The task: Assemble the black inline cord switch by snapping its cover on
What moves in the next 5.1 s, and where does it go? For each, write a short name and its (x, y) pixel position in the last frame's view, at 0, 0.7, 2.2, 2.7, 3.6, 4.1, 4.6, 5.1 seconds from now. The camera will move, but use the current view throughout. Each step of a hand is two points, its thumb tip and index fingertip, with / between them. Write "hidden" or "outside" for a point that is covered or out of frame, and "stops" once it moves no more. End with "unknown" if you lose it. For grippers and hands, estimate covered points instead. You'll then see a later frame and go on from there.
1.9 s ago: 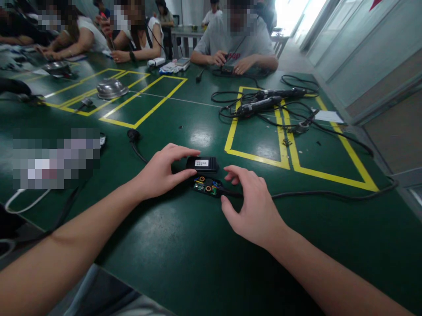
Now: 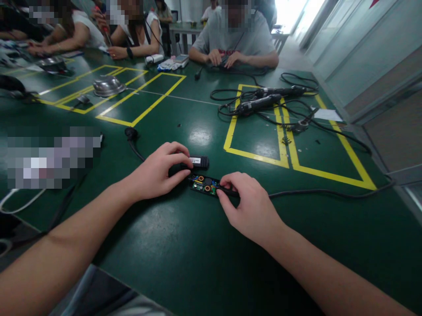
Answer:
black switch cover with white label: (196, 162) (196, 162) (204, 186) (205, 186) (191, 161) stops
left hand: (189, 172)/(191, 171) (188, 179)/(191, 181) (197, 191)/(206, 183) (197, 193)/(206, 184) (190, 185)/(189, 183) (187, 182)/(190, 182) (187, 182)/(187, 184) (189, 179)/(189, 183)
right hand: (222, 190)/(219, 191) (225, 187)/(220, 189) (216, 194)/(214, 184) (214, 194)/(214, 185) (221, 192)/(219, 194) (225, 187)/(220, 191) (225, 188)/(221, 194) (225, 187)/(223, 195)

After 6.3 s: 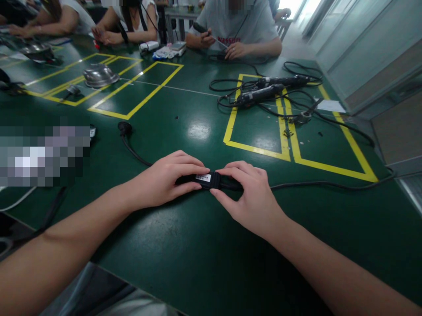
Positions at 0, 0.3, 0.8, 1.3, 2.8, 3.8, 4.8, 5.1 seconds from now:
black switch cover with white label: (204, 178) (204, 179) (203, 177) (189, 156) (190, 155) (203, 178) (191, 154) (194, 157)
left hand: (201, 186)/(210, 175) (201, 186)/(210, 177) (200, 182)/(207, 170) (188, 162)/(188, 160) (185, 176)/(183, 181) (196, 184)/(208, 172) (187, 161)/(188, 151) (187, 167)/(185, 168)
right hand: (214, 188)/(214, 177) (214, 188)/(214, 178) (214, 187)/(215, 176) (221, 184)/(218, 185) (225, 181)/(222, 188) (213, 185)/(212, 174) (219, 185)/(217, 176) (219, 183)/(215, 185)

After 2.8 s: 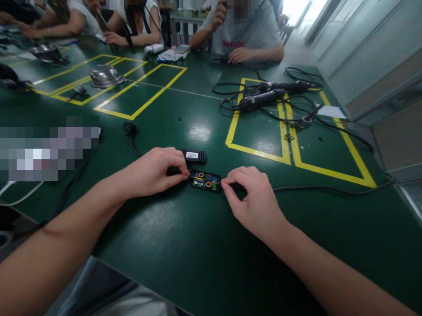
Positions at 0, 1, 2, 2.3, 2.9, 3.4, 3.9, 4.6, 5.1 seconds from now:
black switch cover with white label: (193, 156) (205, 179) (193, 155) (197, 158) (197, 158) (197, 158) (197, 158) (196, 158) (205, 178)
left hand: (188, 176)/(186, 182) (198, 185)/(210, 173) (190, 162)/(190, 152) (190, 168)/(187, 169) (190, 177)/(191, 178) (190, 176)/(189, 177) (191, 175)/(190, 179) (193, 163)/(198, 159) (198, 185)/(207, 171)
right hand: (227, 182)/(224, 190) (215, 186)/(214, 176) (220, 187)/(219, 178) (221, 185)/(216, 186) (223, 182)/(221, 185) (228, 182)/(224, 187) (228, 183)/(226, 190) (224, 182)/(220, 187) (217, 191)/(217, 168)

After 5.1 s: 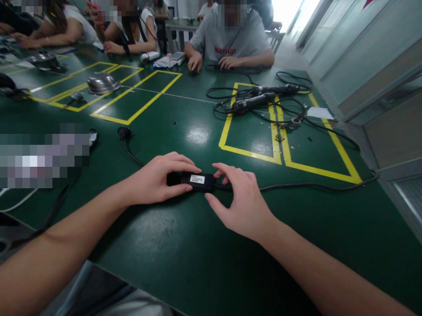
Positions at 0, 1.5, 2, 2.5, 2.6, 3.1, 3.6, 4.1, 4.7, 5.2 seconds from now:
black switch cover with white label: (198, 180) (194, 160) stops
left hand: (192, 186)/(201, 173) (187, 179)/(184, 180) (187, 180)/(183, 182) (181, 179)/(183, 177) (181, 179)/(182, 180) (183, 177)/(182, 182) (186, 176)/(190, 176) (189, 182)/(195, 180) (190, 184)/(197, 180) (193, 190)/(202, 187)
right hand: (211, 192)/(210, 170) (215, 185)/(212, 188) (214, 185)/(211, 185) (218, 183)/(213, 186) (218, 183)/(214, 188) (219, 183)/(216, 191) (210, 195)/(203, 185) (204, 204)/(199, 187) (206, 202)/(204, 181) (206, 200)/(203, 183)

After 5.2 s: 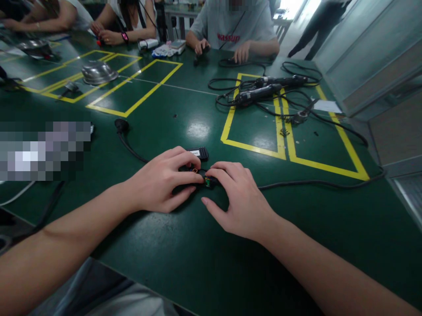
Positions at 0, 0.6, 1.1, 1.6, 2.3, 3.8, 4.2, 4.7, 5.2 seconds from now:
left hand: (194, 185)/(203, 183) (195, 186)/(204, 184) (196, 186)/(204, 183) (197, 188)/(203, 185) (197, 186)/(204, 183) (193, 171)/(195, 179) (201, 170)/(201, 190) (206, 163)/(189, 184) (203, 162)/(194, 185)
right hand: (207, 196)/(204, 178) (206, 196)/(203, 177) (206, 195)/(204, 177) (206, 195)/(203, 177) (206, 195)/(204, 176) (209, 187)/(201, 178) stops

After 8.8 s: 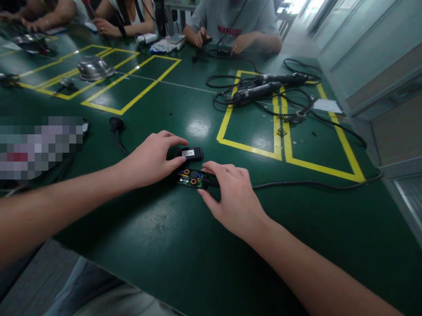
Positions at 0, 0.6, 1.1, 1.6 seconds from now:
black switch cover with white label: (189, 154) (193, 174) stops
left hand: (186, 156)/(186, 146) (193, 182)/(202, 170) (190, 183)/(200, 173) (191, 184)/(201, 175)
right hand: (203, 187)/(199, 169) (202, 188)/(206, 164) (200, 186)/(200, 173) (198, 186)/(199, 174)

